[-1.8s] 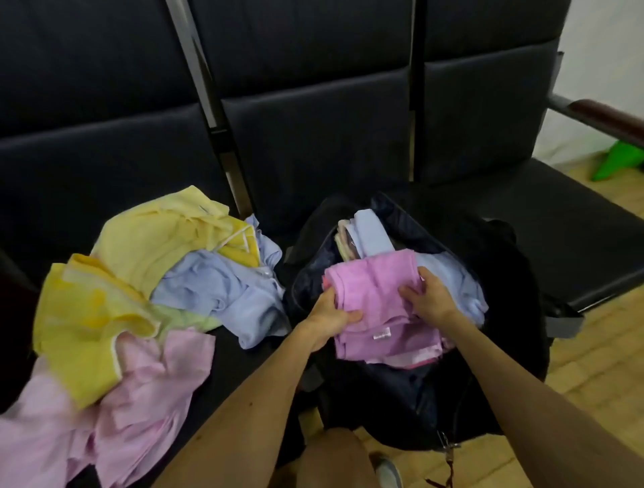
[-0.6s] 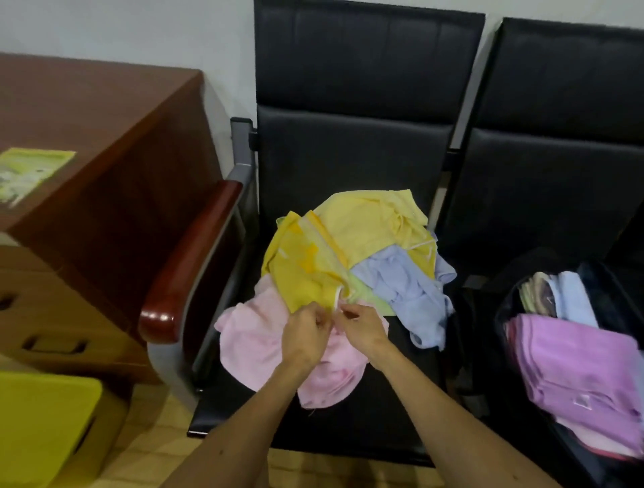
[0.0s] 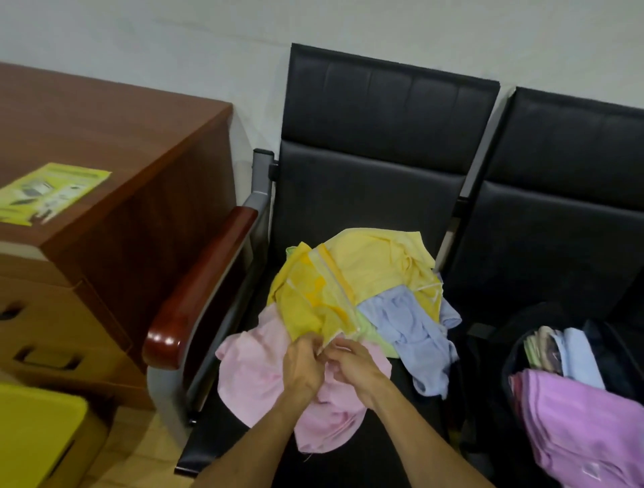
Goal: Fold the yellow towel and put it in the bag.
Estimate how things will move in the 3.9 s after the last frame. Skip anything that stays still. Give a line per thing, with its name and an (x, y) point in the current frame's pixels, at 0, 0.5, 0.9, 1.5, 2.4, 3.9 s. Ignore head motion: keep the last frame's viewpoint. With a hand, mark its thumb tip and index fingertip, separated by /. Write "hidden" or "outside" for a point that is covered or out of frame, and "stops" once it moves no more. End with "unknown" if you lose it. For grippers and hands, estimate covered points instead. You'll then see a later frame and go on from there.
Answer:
yellow patterned towel: (312, 294) (352, 319) (440, 425) outside outside outside
left hand: (319, 352)/(321, 350) (368, 189)/(389, 200) unknown
right hand: (325, 355)/(325, 348) (371, 283)/(374, 286) outside unknown

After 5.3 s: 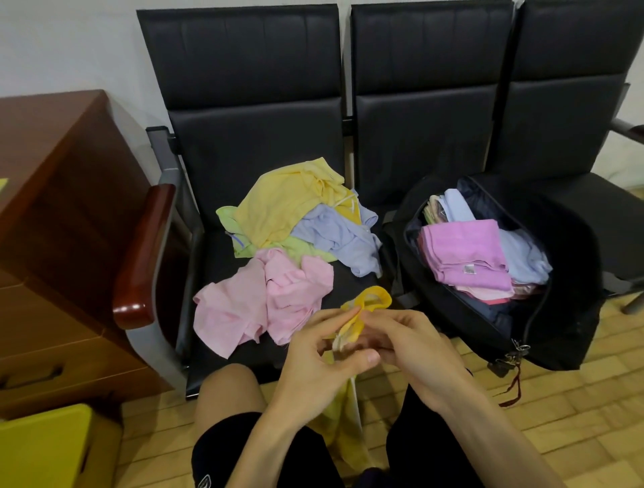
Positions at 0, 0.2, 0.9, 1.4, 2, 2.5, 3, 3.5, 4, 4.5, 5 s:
yellow patterned towel: (347, 377) (346, 371) (353, 333) (374, 355) (359, 370) (371, 332) (378, 342) (336, 335) (352, 312) (346, 323) (347, 323)
left hand: (375, 351)/(368, 307) (354, 316)/(359, 301) (300, 256)/(307, 265) (316, 245)/(322, 264) (260, 257)/(277, 262) (294, 297)/(330, 300) (357, 367)/(363, 360) (295, 281)/(313, 289) (280, 248)/(289, 245) (317, 281)/(295, 224) (312, 250)/(312, 224)
right hand: (361, 313)/(345, 330) (364, 311)/(349, 317) (390, 247)/(378, 252) (409, 336)/(379, 303) (427, 369)/(383, 353) (401, 261)/(377, 264) (384, 273)/(369, 281) (380, 304)/(362, 304) (386, 237)/(378, 240) (386, 276)/(400, 241) (390, 268)/(402, 212)

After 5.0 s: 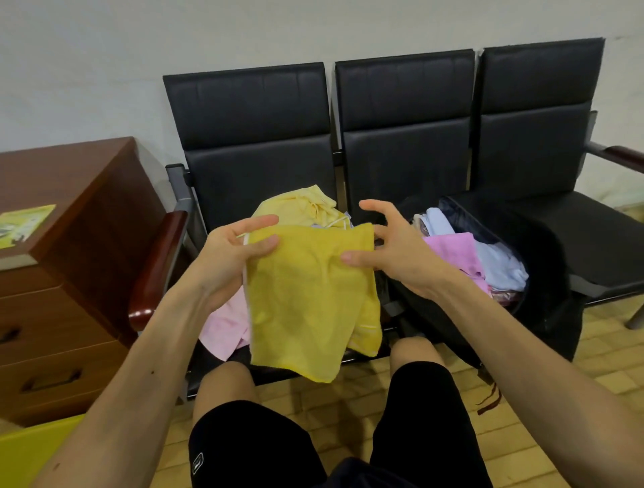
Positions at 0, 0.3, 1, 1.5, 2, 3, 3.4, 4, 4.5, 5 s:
yellow patterned towel: (310, 300) (318, 303) (326, 321) (315, 360) (360, 371) (348, 296) (344, 326) (341, 341) (409, 348) (487, 294)
left hand: (280, 241)/(282, 223) (285, 251)/(274, 222) (295, 271)/(289, 264) (267, 249)/(295, 257) (317, 337)/(323, 330) (279, 270)/(298, 270) (283, 276)/(294, 279) (300, 276)/(314, 275) (393, 334)/(391, 318) (485, 276)/(471, 264)
right hand: (343, 255)/(354, 213) (354, 252)/(350, 228) (374, 270)/(371, 265) (347, 375)/(327, 347) (353, 322)/(354, 318) (380, 262)/(363, 254) (383, 279)/(370, 253) (367, 320)/(362, 306) (441, 317)/(437, 311) (513, 285)/(535, 236)

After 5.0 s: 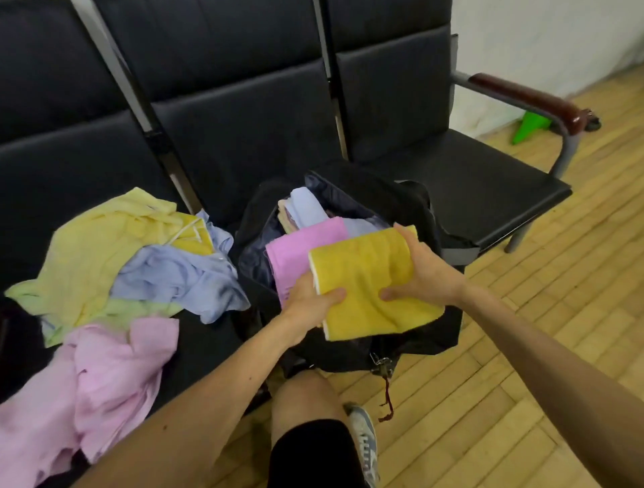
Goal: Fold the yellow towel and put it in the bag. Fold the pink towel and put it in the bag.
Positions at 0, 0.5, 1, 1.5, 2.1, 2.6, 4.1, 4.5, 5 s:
yellow patterned towel: (370, 284) (379, 233) (379, 236) (369, 244) stops
pink towel: (119, 377) (119, 377) (119, 377) (119, 377) (135, 359) (104, 365) outside outside outside
left hand: (348, 289)/(335, 270) (370, 251)/(359, 218) (363, 250)/(356, 230) (154, 346)/(155, 352) (129, 398)/(134, 398) (79, 393)/(83, 377) unknown
right hand: (377, 297)/(396, 223) (388, 246)/(386, 206) (380, 238)/(393, 213) (185, 316)/(195, 302) (148, 397)/(146, 381) (89, 384)/(94, 360) unknown

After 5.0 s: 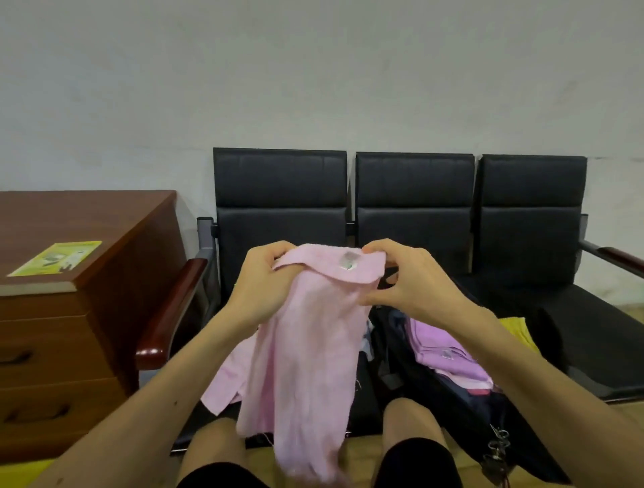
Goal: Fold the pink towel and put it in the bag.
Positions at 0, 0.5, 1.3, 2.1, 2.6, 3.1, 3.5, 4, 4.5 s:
pink towel: (310, 352) (339, 345) (334, 358) (334, 398) (335, 391) (331, 391) (319, 389) (312, 394) (306, 372)
left hand: (304, 253)/(310, 264) (295, 323)/(303, 314) (248, 308)/(260, 309) (274, 357)/(284, 366) (315, 348)/(326, 352) (324, 351)/(335, 350) (342, 359)/(329, 342) (311, 346)/(324, 342) (297, 317)/(304, 323)
right hand: (357, 301)/(359, 259) (408, 215)/(415, 245) (419, 296)/(415, 321) (384, 354)/(377, 359) (346, 352)/(343, 357) (335, 352)/(330, 365) (342, 355)/(314, 356) (347, 362)/(339, 356) (332, 333)/(328, 333)

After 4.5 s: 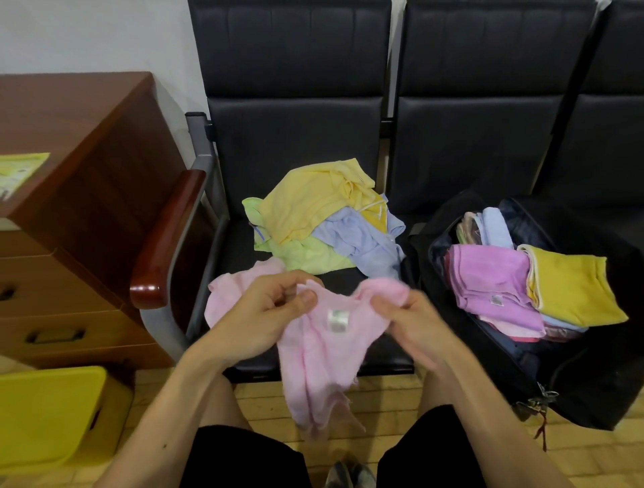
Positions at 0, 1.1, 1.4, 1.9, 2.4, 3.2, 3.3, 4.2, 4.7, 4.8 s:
pink towel: (327, 347) (344, 342) (333, 349) (343, 358) (363, 341) (342, 380) (338, 390) (363, 375) (344, 332) (339, 330)
left hand: (315, 285)/(325, 291) (307, 264)/(314, 282) (319, 260)/(335, 266) (274, 279)/(273, 278) (297, 309)/(341, 329) (334, 362)/(346, 357) (326, 345)/(341, 338) (311, 338)/(321, 327) (306, 291)/(252, 217) (300, 280)/(262, 203)
right hand: (364, 301)/(358, 297) (420, 276)/(393, 285) (349, 376)/(340, 361) (378, 348)/(347, 345) (423, 289)/(374, 281) (419, 297)/(370, 310) (381, 327)/(332, 363) (410, 303)/(407, 310) (404, 266)/(411, 243) (401, 268)/(409, 231)

